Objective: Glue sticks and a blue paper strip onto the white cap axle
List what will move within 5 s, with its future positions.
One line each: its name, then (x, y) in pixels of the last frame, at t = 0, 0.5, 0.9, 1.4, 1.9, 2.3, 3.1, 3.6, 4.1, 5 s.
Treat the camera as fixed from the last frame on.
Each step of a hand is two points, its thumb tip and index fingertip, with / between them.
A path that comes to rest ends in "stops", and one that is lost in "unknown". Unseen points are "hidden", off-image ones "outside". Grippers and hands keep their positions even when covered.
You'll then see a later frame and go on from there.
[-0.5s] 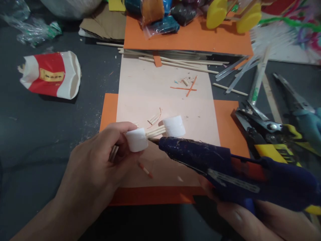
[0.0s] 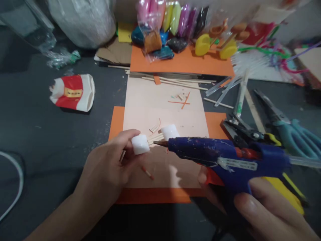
blue hot glue gun: hidden hidden (110, 86) (94, 96) stops
stick axle with two white caps: (155, 138) (154, 139) (154, 139) (154, 139) (154, 139) (154, 139) (171, 162) (172, 164) (169, 165) (168, 166)
small bundle of short wooden sticks: (123, 155) (110, 158) (94, 161) (54, 168) (116, 182) (194, 166) (198, 172) (174, 170) (170, 169) (168, 172)
left hand: (141, 152)/(139, 136) (74, 140)/(106, 143) unknown

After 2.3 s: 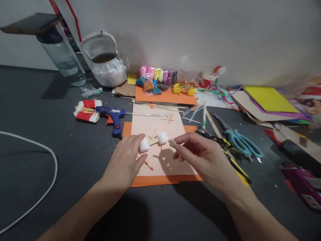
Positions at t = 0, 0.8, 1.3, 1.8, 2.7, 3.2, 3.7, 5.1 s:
stick axle with two white caps: (153, 141) (165, 156) (165, 156) (163, 157) (162, 157) (163, 157) (163, 157) (164, 149)
small bundle of short wooden sticks: (173, 143) (176, 148) (166, 153) (163, 152) (162, 154) (163, 153) (163, 154) (159, 147)
left hand: (144, 151)/(146, 138) (158, 165)/(159, 154) (160, 161)/(159, 157) (158, 162)/(159, 158) (158, 162)/(160, 156) (159, 162)/(160, 157) (159, 163)/(160, 157) (154, 149)/(160, 143)
right hand: (172, 144)/(173, 147) (183, 155)/(179, 154) (173, 160)/(169, 164) (168, 161)/(164, 158) (165, 158)/(161, 157) (167, 159)/(163, 157) (167, 158)/(163, 158) (173, 154)/(176, 155)

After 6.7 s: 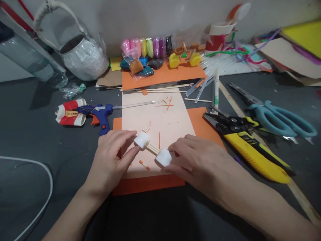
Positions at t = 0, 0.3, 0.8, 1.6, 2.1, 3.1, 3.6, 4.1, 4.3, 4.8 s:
stick axle with two white caps: (152, 149) (151, 150) (151, 150) (151, 150) (151, 150) (151, 150) (151, 150) (151, 150) (152, 148) (155, 140)
small bundle of short wooden sticks: (132, 139) (132, 139) (128, 135) (155, 169) (163, 170) (160, 177) (159, 177) (122, 142) (130, 139) (134, 141)
left hand: (137, 145)/(137, 135) (124, 138)/(126, 129) (127, 136)/(128, 134) (138, 167)/(147, 168) (152, 175)/(157, 170) (155, 179)/(156, 186) (155, 181)/(157, 184) (121, 143)/(125, 145) (129, 140)/(133, 143) (133, 142)/(135, 143)
right hand: (169, 163)/(176, 161) (168, 165)/(163, 153) (167, 157)/(167, 155) (169, 168)/(163, 163) (165, 169)/(166, 179) (164, 176)/(161, 186) (164, 180)/(160, 185) (164, 170)/(166, 151) (164, 166)/(164, 152) (171, 145)/(166, 135)

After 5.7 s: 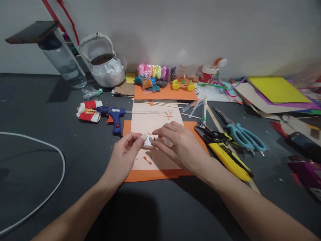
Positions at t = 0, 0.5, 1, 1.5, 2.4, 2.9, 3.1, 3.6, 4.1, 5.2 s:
blue hot glue gun: (114, 113) (114, 113) (114, 113) (114, 113) (114, 113) (114, 113) (114, 113) (113, 114) (118, 109) (223, 120)
small bundle of short wooden sticks: (145, 137) (144, 137) (144, 136) (145, 136) (163, 163) (163, 166) (162, 168) (69, 125) (90, 134) hidden
left hand: (144, 138)/(145, 140) (143, 136)/(146, 138) (142, 137)/(146, 138) (143, 136)/(146, 138) (159, 163)/(159, 168) (160, 169)/(162, 172) (153, 165)/(157, 168) (81, 125)/(76, 126) (102, 138)/(81, 128) (148, 148)/(145, 145)
right hand: (153, 141)/(153, 137) (154, 139)/(152, 140) (154, 139)/(153, 140) (155, 139)/(154, 140) (168, 162)/(165, 155) (166, 167)/(165, 171) (172, 153)/(172, 160) (111, 123)/(120, 121) (120, 114)/(124, 115) (213, 134)/(212, 134)

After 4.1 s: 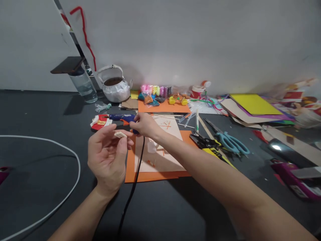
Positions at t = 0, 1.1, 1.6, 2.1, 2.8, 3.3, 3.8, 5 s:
blue hot glue gun: (126, 120) (206, 128) (201, 131) (198, 130) (197, 130) (194, 130) (176, 115) (135, 122)
stick axle with two white caps: (156, 146) (157, 146) (152, 146) (155, 141) (161, 151) stops
small bundle of short wooden sticks: hidden (155, 145) (150, 145) (153, 141) (159, 150) stops
small bundle of short wooden sticks: (120, 135) hidden hidden (135, 147) hidden hidden (129, 133) hidden
left hand: (126, 138)/(116, 130) (152, 152)/(149, 150) (147, 151)/(142, 148) (151, 148)/(144, 144) (155, 153)/(149, 149) (145, 141)/(144, 139) (132, 129)/(130, 131) (153, 135)/(154, 137)
right hand: (129, 124)/(132, 125) (201, 138)/(200, 138) (200, 139)/(198, 143) (197, 138)/(196, 144) (196, 138)/(196, 145) (194, 138)/(194, 146) (178, 122)/(176, 133) (161, 120)/(160, 122)

